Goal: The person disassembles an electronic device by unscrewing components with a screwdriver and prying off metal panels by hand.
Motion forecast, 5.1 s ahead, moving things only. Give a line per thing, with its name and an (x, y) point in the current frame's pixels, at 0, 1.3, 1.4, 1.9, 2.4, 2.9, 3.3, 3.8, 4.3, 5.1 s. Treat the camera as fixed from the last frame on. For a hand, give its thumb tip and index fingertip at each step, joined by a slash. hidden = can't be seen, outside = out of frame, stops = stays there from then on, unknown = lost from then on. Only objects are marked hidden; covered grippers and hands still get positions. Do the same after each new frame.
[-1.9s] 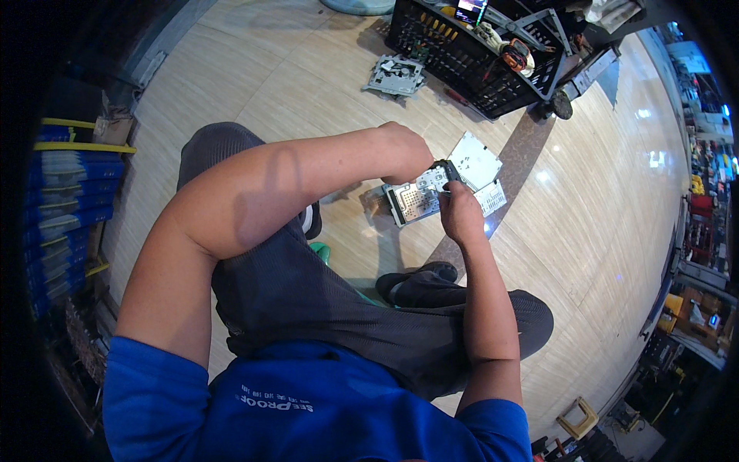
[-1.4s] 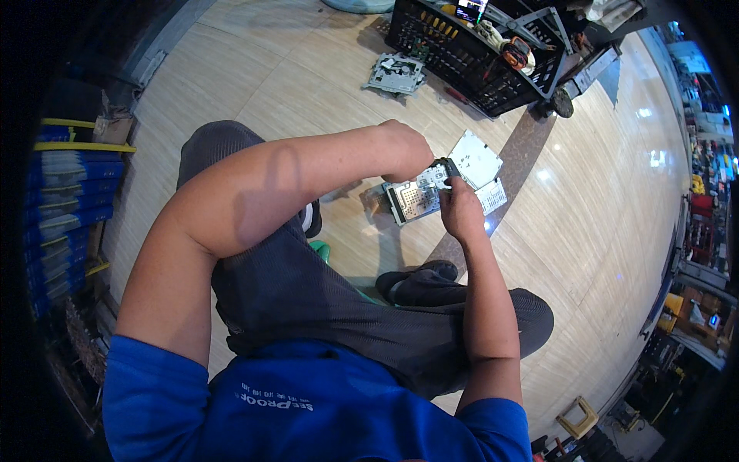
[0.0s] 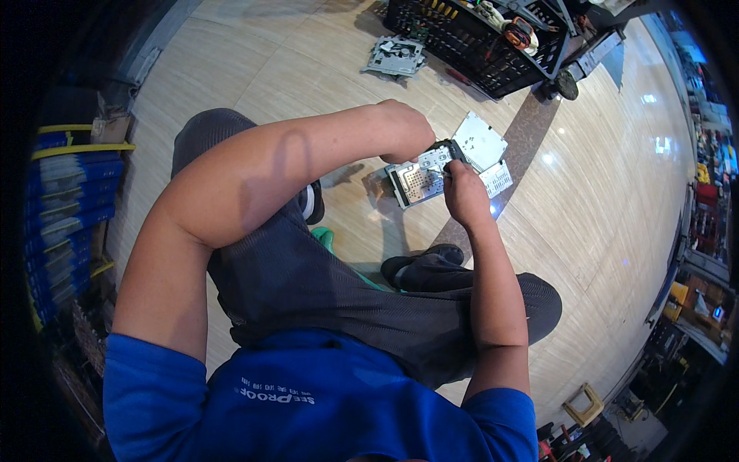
green-handled screwdriver: (445, 173) (439, 175) (439, 175) (444, 175) (452, 177) (574, 301) (568, 343) (578, 337) (575, 337) (577, 329)
right hand: (450, 178)/(450, 173) (440, 180)/(444, 175) (440, 180)/(445, 176) (445, 180)/(451, 179) (460, 179)/(461, 182) (578, 295)/(561, 273) (576, 352)/(548, 337) (582, 352)/(564, 328) (578, 353)/(561, 330) (575, 356)/(563, 320)

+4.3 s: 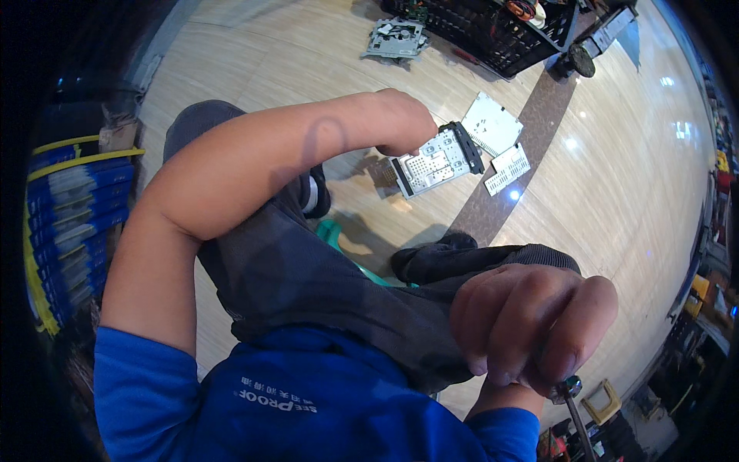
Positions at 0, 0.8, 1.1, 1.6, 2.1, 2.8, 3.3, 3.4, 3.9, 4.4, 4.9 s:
green-handled screwdriver: (568, 388) (573, 380) (573, 381) (570, 380) (577, 378) (585, 370) (581, 363) (579, 359) (539, 226) (519, 152) (500, 143)
right hand: (573, 403)/(545, 383) (567, 409)/(550, 372) (569, 405)/(558, 372) (567, 399)/(552, 369) (587, 395)/(563, 364) (592, 377)/(581, 362) (594, 363)/(576, 349) (593, 358)/(573, 344) (540, 246)/(520, 203) (496, 151)/(480, 145) (477, 147)/(474, 135)

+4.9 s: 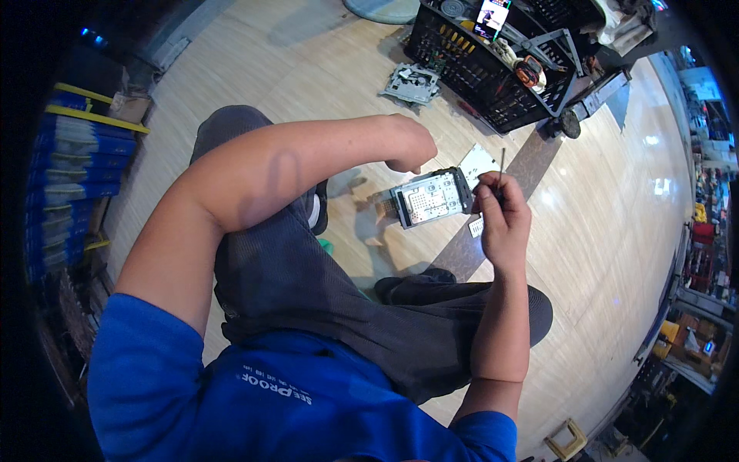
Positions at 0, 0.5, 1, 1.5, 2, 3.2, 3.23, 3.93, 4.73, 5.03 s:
metal car stereo chassis: (431, 198) (431, 198) (432, 192) (432, 191) (442, 200) (413, 169) (414, 169) (418, 175) stops
green-handled screwdriver: (499, 187) (567, 172) (557, 166) (540, 164) (537, 164) (534, 168) (532, 169) (517, 156) (515, 170) (508, 166)
left hand: (410, 173)/(408, 159) (416, 170)/(402, 149) (411, 189)/(400, 189) (407, 190)/(401, 187) (423, 189)/(419, 185) (449, 196)/(444, 189) (452, 196)/(444, 189) (432, 174)/(427, 158) (419, 193)/(422, 178) (424, 194)/(421, 181)
right hand: (481, 188)/(479, 179) (551, 170)/(550, 161) (540, 175)/(540, 164) (527, 174)/(527, 163) (525, 173)/(525, 163) (524, 180)/(525, 170) (523, 180)/(524, 170) (511, 173)/(513, 160) (510, 181)/(512, 171) (503, 179)/(507, 168)

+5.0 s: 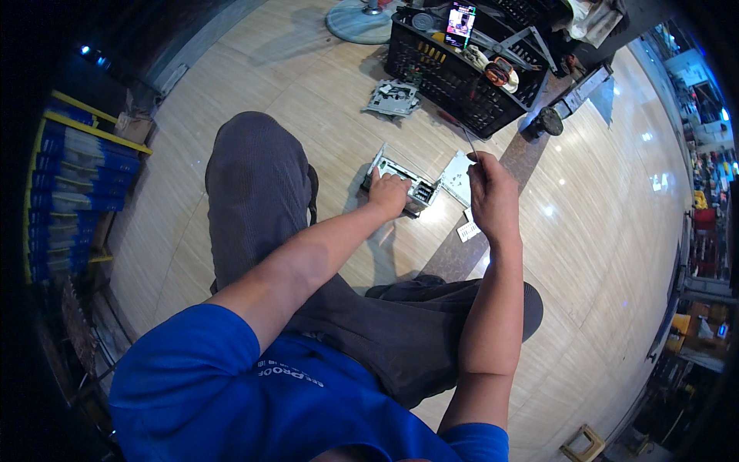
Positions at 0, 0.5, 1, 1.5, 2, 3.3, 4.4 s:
green-handled screwdriver: (476, 156) (466, 157) (465, 159) (466, 160) (464, 161) (455, 165) (452, 164)
left hand: (408, 200)/(404, 188) (404, 210)/(400, 199) (403, 201)/(401, 199) (405, 201)/(403, 199) (405, 208)/(403, 197) (406, 217)/(408, 200) (409, 221)/(411, 200)
right hand: (472, 169)/(475, 158) (463, 171)/(463, 160) (462, 175)/(463, 163) (464, 175)/(464, 163) (462, 177)/(463, 164) (455, 179)/(458, 168) (453, 182)/(455, 170)

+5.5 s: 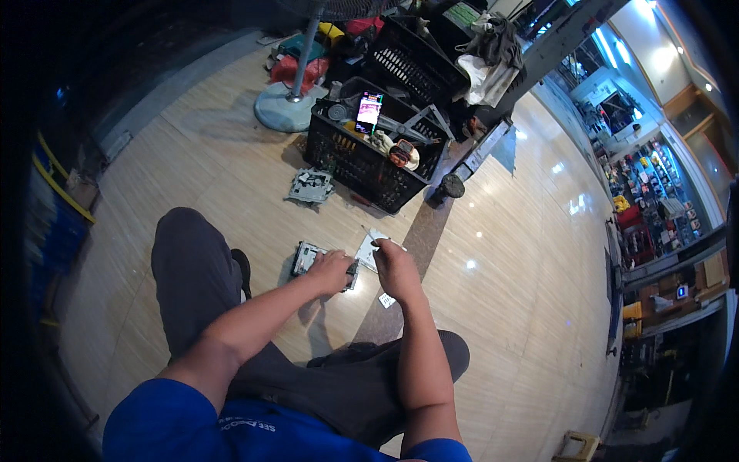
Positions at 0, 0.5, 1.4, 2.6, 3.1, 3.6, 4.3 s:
narrow slotted metal panel: (387, 298) (387, 298) (402, 288) (405, 289) (423, 237) (373, 195) (320, 248)
left hand: (350, 281)/(350, 261) (337, 243)/(344, 223) (336, 216)/(333, 205) (320, 231)/(316, 221) (339, 232)/(336, 219) (374, 207)/(366, 214) (328, 234)/(323, 236)
right hand: (375, 254)/(376, 245) (385, 254)/(387, 246) (404, 303)/(404, 304) (387, 296)/(391, 305) (414, 247)/(409, 255) (347, 239)/(351, 241) (360, 234)/(363, 228)

